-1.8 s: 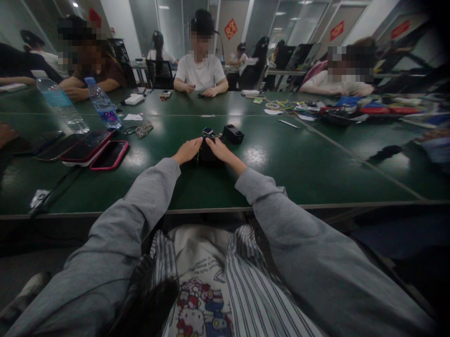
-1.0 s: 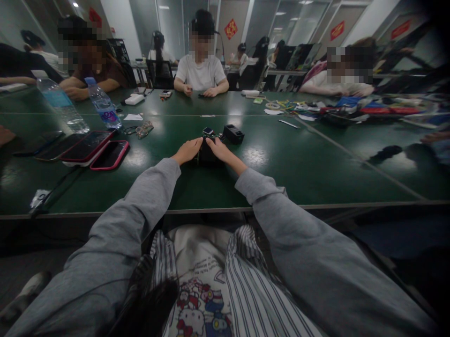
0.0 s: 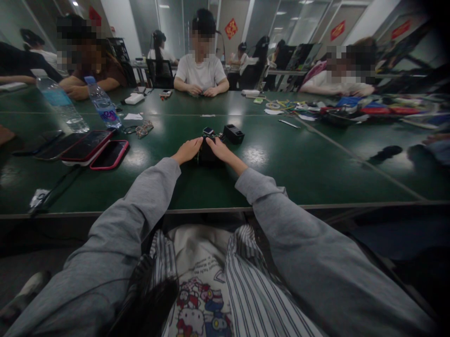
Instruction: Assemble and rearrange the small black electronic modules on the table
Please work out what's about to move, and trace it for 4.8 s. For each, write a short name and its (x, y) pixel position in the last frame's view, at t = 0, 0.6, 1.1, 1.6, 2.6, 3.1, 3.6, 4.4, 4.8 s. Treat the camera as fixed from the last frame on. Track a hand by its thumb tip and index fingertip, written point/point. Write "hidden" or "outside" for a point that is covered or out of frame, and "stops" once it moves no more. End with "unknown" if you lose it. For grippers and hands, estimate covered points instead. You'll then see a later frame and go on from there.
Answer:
plain black box module: (208, 153) (208, 152) (208, 153) (208, 153) (208, 153) (208, 154) (209, 152) (221, 141) (219, 146)
right hand: (205, 137)/(208, 139) (205, 137)/(208, 139) (205, 137)/(208, 139) (206, 138)/(208, 138) (205, 137)/(207, 138) (205, 138)/(207, 139) (207, 135)/(207, 139) (221, 124)/(220, 125) (214, 136)/(216, 128)

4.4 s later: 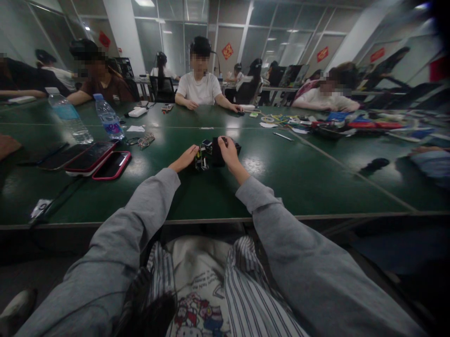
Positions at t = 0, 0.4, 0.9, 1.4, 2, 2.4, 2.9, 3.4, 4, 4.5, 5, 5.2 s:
plain black box module: (219, 153) (217, 157) (215, 163) stops
left hand: (201, 145)/(200, 153) (199, 147)/(200, 153) (201, 152)/(198, 160) (199, 153)/(198, 160) (195, 154)/(194, 156) stops
right hand: (219, 138)/(218, 138) (212, 148)/(214, 140) (210, 154)/(212, 149) stops

